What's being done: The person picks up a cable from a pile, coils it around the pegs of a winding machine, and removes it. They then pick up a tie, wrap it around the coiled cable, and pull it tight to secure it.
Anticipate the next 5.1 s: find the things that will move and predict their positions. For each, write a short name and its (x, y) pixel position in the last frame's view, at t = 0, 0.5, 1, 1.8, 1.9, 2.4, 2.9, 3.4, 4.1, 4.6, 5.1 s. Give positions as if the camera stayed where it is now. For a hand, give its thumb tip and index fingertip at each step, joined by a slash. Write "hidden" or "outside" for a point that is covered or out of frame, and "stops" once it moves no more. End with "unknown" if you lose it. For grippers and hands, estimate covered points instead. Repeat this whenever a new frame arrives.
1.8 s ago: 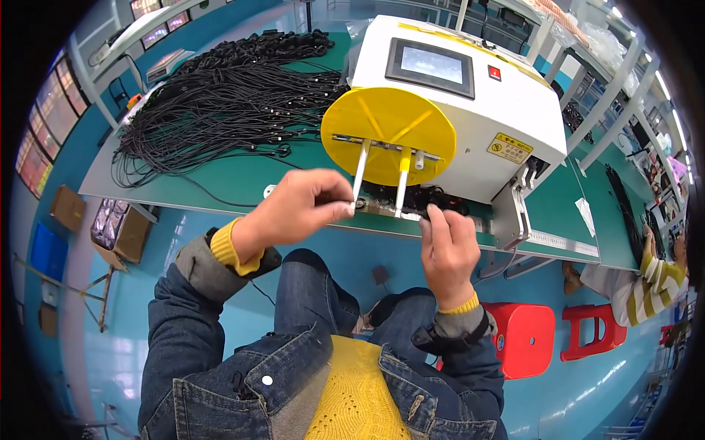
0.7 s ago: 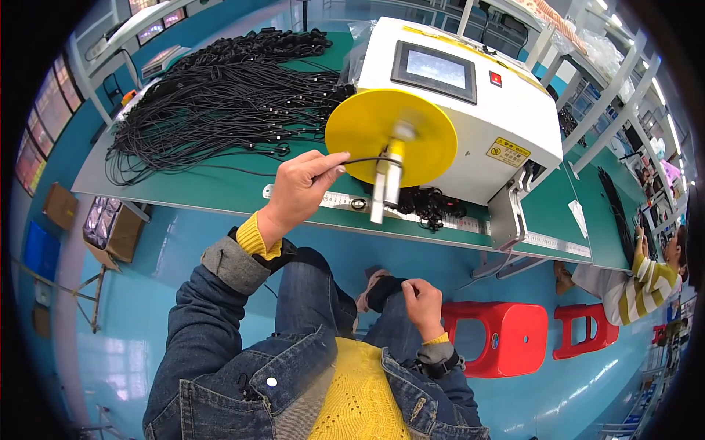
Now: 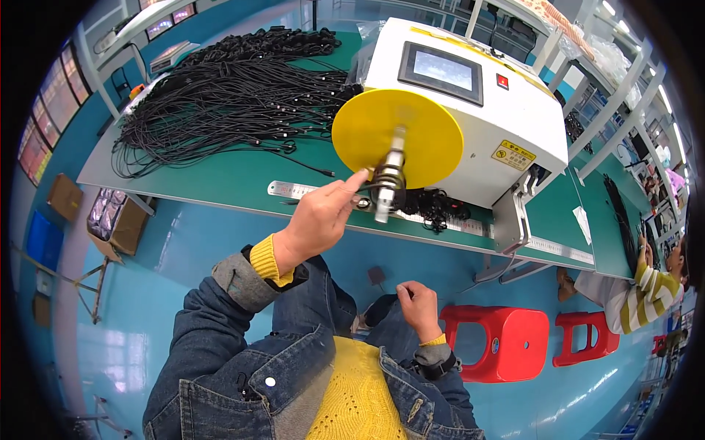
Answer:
black cable: (387, 181) (398, 188) (394, 187) (396, 196) (396, 210) (356, 273) (341, 307) (348, 295) (327, 270) (359, 234) (338, 200)
left hand: (357, 199)/(367, 173) (385, 202)/(378, 165) (387, 199)/(371, 150) (390, 207)/(381, 195) (385, 224)/(378, 210) (356, 243)/(364, 255) (364, 312)/(360, 313) (358, 311)/(354, 313) (342, 287)/(340, 285) (361, 228)/(358, 223) (358, 210)/(354, 207)
right hand: (400, 286)/(402, 288) (397, 214)/(421, 197) (386, 206)/(432, 162) (389, 204)/(407, 189) (386, 219)/(402, 207) (364, 268)/(367, 262) (363, 291)/(365, 280) (359, 293)/(360, 283) (368, 221)/(367, 213) (374, 208)/(377, 210) (365, 210)/(366, 212)

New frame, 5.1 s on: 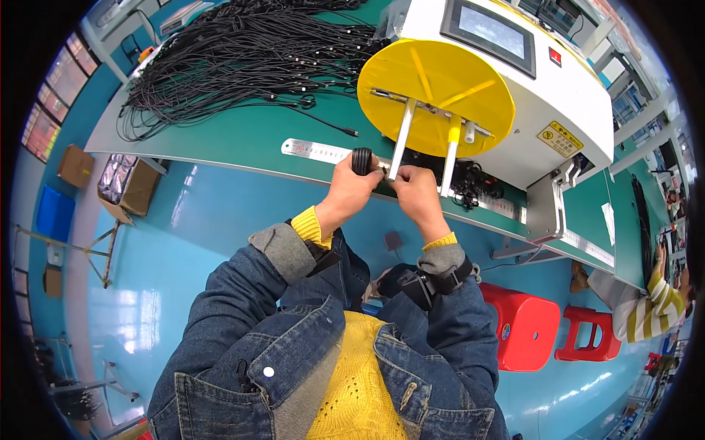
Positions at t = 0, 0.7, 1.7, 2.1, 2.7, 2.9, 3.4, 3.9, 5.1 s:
black cable: (361, 163) (380, 163) (360, 155) (360, 185) (345, 191) (352, 208) (385, 248) (372, 233) (362, 258)
small black tie: (386, 174) hidden hidden (400, 203) (373, 231) (380, 231) (397, 231) (403, 247) hidden
left hand: (384, 176)/(379, 172) (377, 175)/(386, 160) (370, 156)/(372, 143) (378, 196)/(379, 187) (365, 205)/(365, 197) (371, 226)/(370, 222) (396, 273)/(391, 265) (377, 270)/(398, 241) (354, 276)/(362, 283)
right hand: (391, 176)/(392, 179) (434, 197)/(430, 202) (414, 214)/(412, 217) (401, 211)/(398, 215) (378, 239)/(371, 241) (377, 254)/(368, 243) (403, 258)/(399, 222) (415, 243)/(411, 239) (365, 267)/(368, 257)

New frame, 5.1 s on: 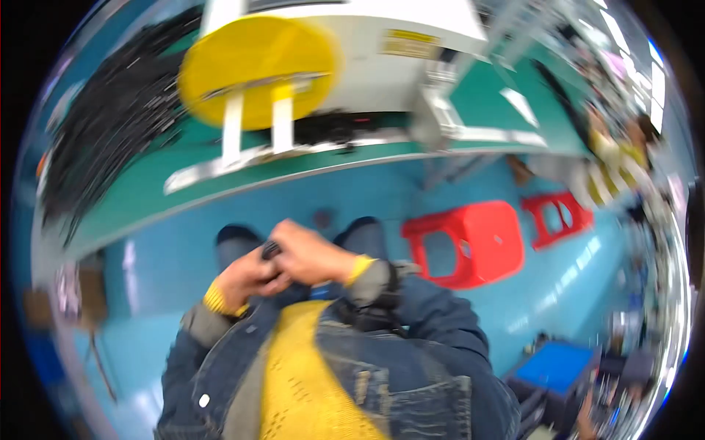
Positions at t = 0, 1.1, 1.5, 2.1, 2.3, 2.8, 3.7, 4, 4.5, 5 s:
black cable: (271, 251) (277, 262) (279, 265) hidden hidden hidden hidden hidden hidden hidden
black cable: hidden hidden hidden hidden hidden (123, 178) (184, 264) (203, 178) (218, 116) (208, 129)
left hand: (265, 271)/(284, 274) (291, 260)/(292, 256) (294, 276)/(293, 278) (106, 124)/(112, 121) (153, 144)/(157, 134) (149, 166)/(145, 162) (259, 272)/(259, 260) (263, 160)/(261, 151) (250, 98)/(250, 97) (228, 117)/(228, 110)
right hand: (279, 257)/(279, 248) (269, 245)/(284, 243) (272, 252)/(293, 251) (327, 263)/(337, 260) (332, 260)/(342, 259) (333, 260)/(340, 257) (320, 212)/(316, 189) (341, 146)/(336, 129) (308, 105)/(316, 108) (344, 204)/(349, 207)

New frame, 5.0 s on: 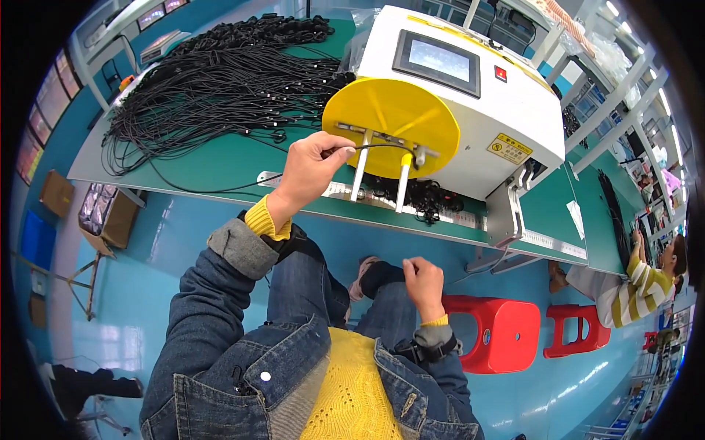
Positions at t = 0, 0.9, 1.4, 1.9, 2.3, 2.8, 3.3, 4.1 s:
black cable: (328, 152) (379, 172) (395, 181) (388, 181) (392, 177) (394, 177) (397, 183) (356, 261)
left hand: (349, 151)/(351, 144) (351, 190)/(358, 164) (377, 195)/(385, 166) (375, 200)/(376, 170) (377, 184)/(374, 145) (380, 190)/(376, 153) (379, 194)/(378, 179) (359, 256)/(356, 247)
right hand: (406, 261)/(408, 264) (396, 268)/(399, 268) (395, 203)/(402, 205) (396, 204)/(400, 208) (403, 191)/(420, 170) (392, 197)/(412, 163) (389, 188)/(404, 175) (367, 251)/(373, 244)

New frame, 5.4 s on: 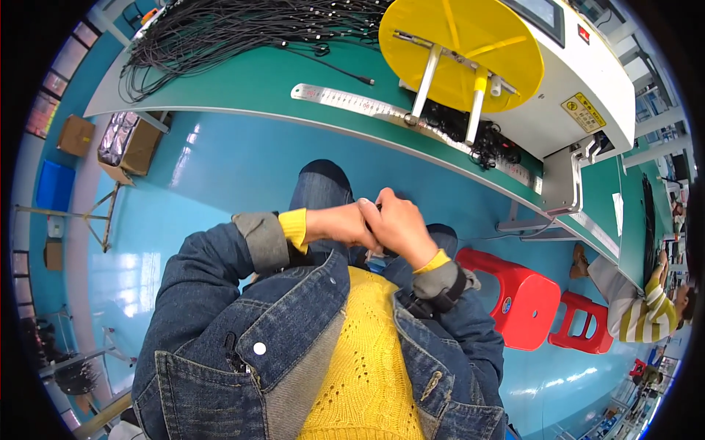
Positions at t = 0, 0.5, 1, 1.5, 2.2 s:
black cable: (371, 225) (359, 174) (360, 176) (369, 194) (379, 202)
small black tie: (410, 120) (412, 121) (379, 195) (403, 196) (399, 200)
left hand: (379, 245)/(376, 240) (373, 196)/(374, 190) (378, 190)/(375, 189) (382, 217)/(377, 209) (385, 233)/(397, 199)
right hand: (366, 206)/(379, 206) (408, 123)/(417, 123) (385, 191)/(383, 201) (400, 213)/(399, 201) (402, 195)/(403, 197)

